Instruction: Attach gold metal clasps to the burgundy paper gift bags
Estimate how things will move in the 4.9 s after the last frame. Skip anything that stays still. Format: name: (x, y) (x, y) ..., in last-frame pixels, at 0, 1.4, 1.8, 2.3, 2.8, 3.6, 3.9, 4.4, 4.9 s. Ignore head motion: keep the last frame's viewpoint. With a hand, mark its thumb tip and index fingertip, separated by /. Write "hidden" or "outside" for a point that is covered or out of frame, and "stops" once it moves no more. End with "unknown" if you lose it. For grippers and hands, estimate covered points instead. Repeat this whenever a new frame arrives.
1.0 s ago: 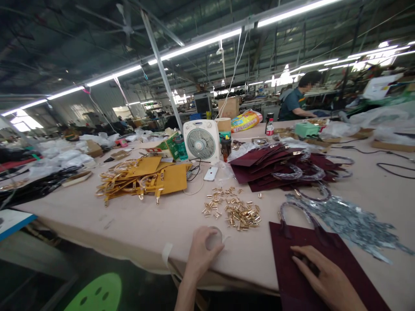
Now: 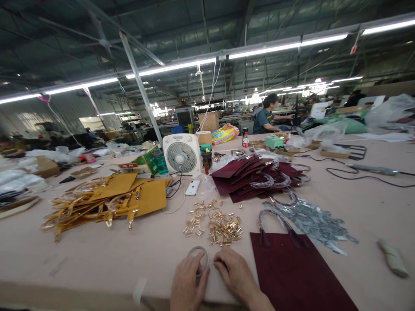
thin white tape roll: (198, 258) (194, 262) (191, 260) (177, 257) (164, 255) stops
left hand: (207, 268)/(205, 256) (210, 265)/(213, 271) (207, 266)/(213, 262) (181, 241)/(184, 228) (217, 202)/(215, 195) (230, 212)/(231, 208) (256, 246)/(256, 242) (264, 257)/(269, 259) (262, 259)/(265, 252)
right hand: (219, 264)/(216, 267) (218, 267)/(213, 270) (226, 264)/(225, 269) (266, 252)/(265, 252) (260, 256)/(260, 260) (264, 251)/(262, 254) (270, 248)/(267, 245) (275, 245)/(272, 246) (271, 249)/(269, 253)

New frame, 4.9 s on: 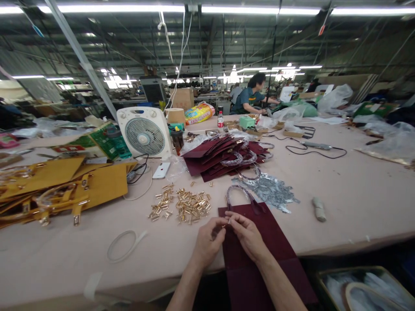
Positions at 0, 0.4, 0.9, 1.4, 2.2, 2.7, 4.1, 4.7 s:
left hand: (224, 230)/(227, 224) (224, 231)/(227, 225) (228, 239)/(226, 230) (225, 230)/(225, 225) (223, 226)/(222, 222) (222, 226)/(221, 223) (226, 228)/(227, 219) (222, 223)/(225, 221)
right hand: (232, 221)/(231, 225) (230, 224)/(228, 226) (228, 230)/(226, 224) (232, 223)/(229, 215) (227, 225)/(221, 222) (228, 227)/(221, 225) (231, 220)/(227, 224) (226, 227)/(225, 224)

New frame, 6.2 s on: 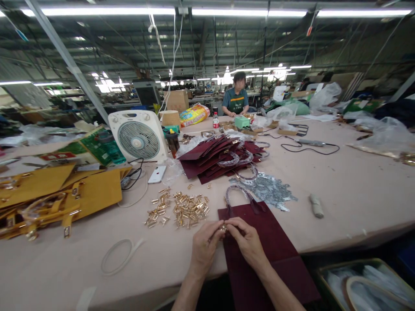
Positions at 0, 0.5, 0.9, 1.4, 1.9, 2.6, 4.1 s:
right hand: (229, 226)/(225, 227) (229, 226)/(227, 233) (233, 221)/(223, 222) (227, 233)/(223, 225) (228, 234)/(228, 227) (228, 231)/(227, 226) (229, 235)/(226, 227)

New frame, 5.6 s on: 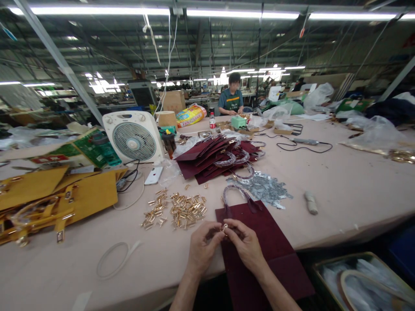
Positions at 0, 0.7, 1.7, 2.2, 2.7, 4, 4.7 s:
gold metal clasp: (225, 228) (223, 228) (226, 226) (231, 229) (249, 206) stops
left hand: (222, 233)/(222, 228) (225, 236)/(224, 234) (224, 235)/(225, 231) (225, 234)/(223, 222) (219, 226)/(216, 214) (229, 207)/(240, 209) (228, 207)/(241, 210)
right hand: (226, 230)/(224, 223) (229, 229)/(224, 228) (229, 227)/(225, 224) (234, 227)/(232, 229) (251, 206)/(248, 206) (250, 206)/(246, 206) (252, 211)/(245, 201)

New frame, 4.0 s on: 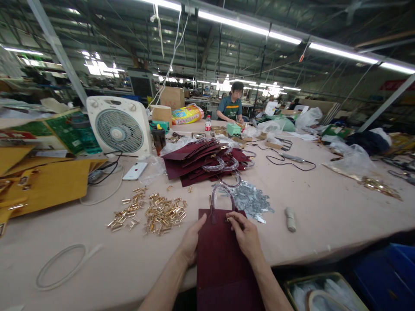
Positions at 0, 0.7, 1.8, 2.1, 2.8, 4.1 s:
left hand: (209, 216)/(221, 220) (209, 217)/(221, 220) (210, 218)/(220, 220) (210, 218)/(220, 219) (208, 217)/(218, 218) (215, 226)/(208, 214)
right hand: (231, 218)/(228, 217) (232, 223)/(227, 212) (229, 225)/(222, 218) (231, 225)/(222, 217) (230, 227)/(222, 218) (233, 237)/(224, 223)

